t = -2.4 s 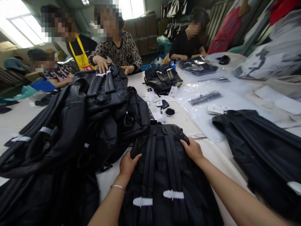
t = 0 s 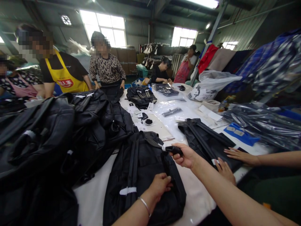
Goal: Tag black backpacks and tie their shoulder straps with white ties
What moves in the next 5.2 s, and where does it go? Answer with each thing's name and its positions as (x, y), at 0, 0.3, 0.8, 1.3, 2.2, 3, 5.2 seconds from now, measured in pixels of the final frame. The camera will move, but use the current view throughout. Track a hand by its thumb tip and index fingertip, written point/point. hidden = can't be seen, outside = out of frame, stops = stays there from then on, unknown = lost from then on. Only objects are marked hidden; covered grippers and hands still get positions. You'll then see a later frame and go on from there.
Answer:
black backpack: (143, 177) (144, 177) (144, 177) (144, 177) (144, 176) (144, 175) (153, 167)
white ribbed tie: (164, 148) (163, 146) (163, 146) (163, 146) (168, 144) (166, 143) (163, 140)
right hand: (172, 145)/(170, 150) (171, 141)/(168, 146) (171, 139)/(168, 145) (171, 139)/(168, 145) (173, 137)/(179, 143) (172, 137)/(177, 143) (171, 131)/(174, 138)

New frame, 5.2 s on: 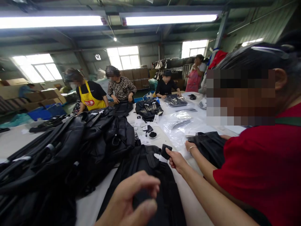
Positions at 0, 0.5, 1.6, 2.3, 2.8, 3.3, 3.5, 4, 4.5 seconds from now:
black backpack: (143, 188) (142, 185) (140, 187) (143, 172) (142, 172) (140, 185) (139, 185) (139, 184) (138, 191)
white ribbed tie: (160, 157) (158, 161) (166, 168) (169, 180) (167, 178) (166, 176) (165, 175) hidden hidden
right hand: (167, 148)/(170, 155) (167, 150)/(167, 157) (171, 157)/(168, 156) (172, 177)/(169, 179) (157, 188)/(161, 191) (165, 176)/(170, 179) (159, 176)/(161, 175) (162, 173)/(165, 177) (161, 181)/(164, 186)

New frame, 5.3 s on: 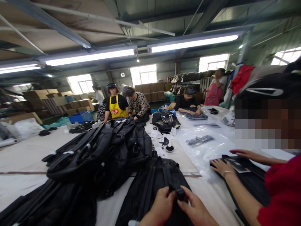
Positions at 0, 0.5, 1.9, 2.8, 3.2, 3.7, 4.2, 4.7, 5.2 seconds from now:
black backpack: (153, 198) (158, 203) (160, 215) (160, 212) (158, 218) (156, 216) (157, 217) (158, 215) (155, 216)
white ribbed tie: hidden hidden outside outside (188, 215) outside outside (175, 225) (171, 223)
left hand: (178, 190)/(181, 193) (168, 180)/(176, 190) outside/(185, 223) (182, 223)/outside (181, 225)/outside outside (170, 222)/outside outside outside
right hand: (178, 201)/(174, 188) (177, 199)/(174, 199) (175, 205)/(176, 208) (185, 197)/(182, 191) (186, 216)/(184, 221) (188, 217)/outside outside outside (173, 222)/outside

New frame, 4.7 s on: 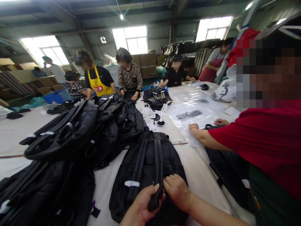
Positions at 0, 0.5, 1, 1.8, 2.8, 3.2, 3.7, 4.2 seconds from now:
white ribbed tie: (164, 181) (161, 181) (156, 181) (154, 182) (155, 183) (158, 184) (154, 186) (157, 181)
left hand: (159, 185)/(159, 188) (158, 190)/(158, 193) (158, 193)/(159, 190) (157, 185)/(161, 187) (157, 186)/(160, 190) (155, 187)/(158, 191) (158, 189)/(161, 191) (159, 181)/(161, 185)
right hand: (165, 185)/(166, 188) (162, 180)/(162, 185) (157, 180)/(157, 184) (155, 179)/(154, 183) (156, 180)/(151, 183) (154, 180)/(152, 182) (148, 180)/(149, 183) (161, 179)/(162, 186)

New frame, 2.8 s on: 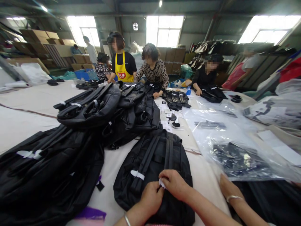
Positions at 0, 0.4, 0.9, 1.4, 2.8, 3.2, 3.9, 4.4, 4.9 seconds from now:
black backpack: (155, 173) (154, 173) (155, 173) (156, 172) (164, 174) (160, 178) (160, 179) (160, 179) (164, 183)
white ribbed tie: (162, 183) (164, 185) (160, 185) (165, 182) (184, 190) stops
white ribbed tie: (137, 175) (137, 175) (137, 175) (137, 175) (137, 175) (137, 175) (137, 175) (137, 175) (142, 169)
left hand: (165, 187)/(166, 192) (162, 187)/(163, 191) (164, 190)/(166, 192) (168, 183)/(169, 188) outside/(169, 204) (124, 189)/(136, 187) unknown
right hand: (165, 181)/(159, 182) (163, 180)/(160, 181) (157, 178)/(157, 181) (170, 182)/(170, 189) (171, 224)/(167, 197) outside/(163, 201) unknown

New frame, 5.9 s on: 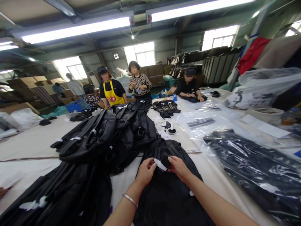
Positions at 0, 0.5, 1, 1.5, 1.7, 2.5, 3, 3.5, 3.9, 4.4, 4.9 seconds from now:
black backpack: (168, 188) (170, 190) (165, 191) (163, 191) (163, 192) (166, 188) (167, 189) (167, 190) (168, 189) (168, 189) (170, 186)
white ribbed tie: (160, 164) (163, 166) (162, 171) (171, 191) (159, 213) outside outside outside (147, 220) outside outside
left hand: (156, 164)/(154, 159) (159, 161)/(160, 164) (160, 170)/(161, 169) (162, 201)/(164, 206) (154, 213)/(152, 214) (151, 191)/(155, 206) (156, 210)/(153, 217) (156, 190)/(155, 199) (160, 180)/(159, 190) (159, 192)/(158, 203) (160, 190)/(161, 196)
right hand: (168, 158)/(166, 158) (169, 158)/(168, 160) (170, 164)/(168, 161) (173, 158)/(172, 159) (172, 160)/(171, 160) (157, 192)/(157, 186) (158, 200)/(163, 211) (163, 203)/(160, 206) (161, 199)/(159, 207) (157, 202)/(159, 196) (158, 204)/(160, 207)

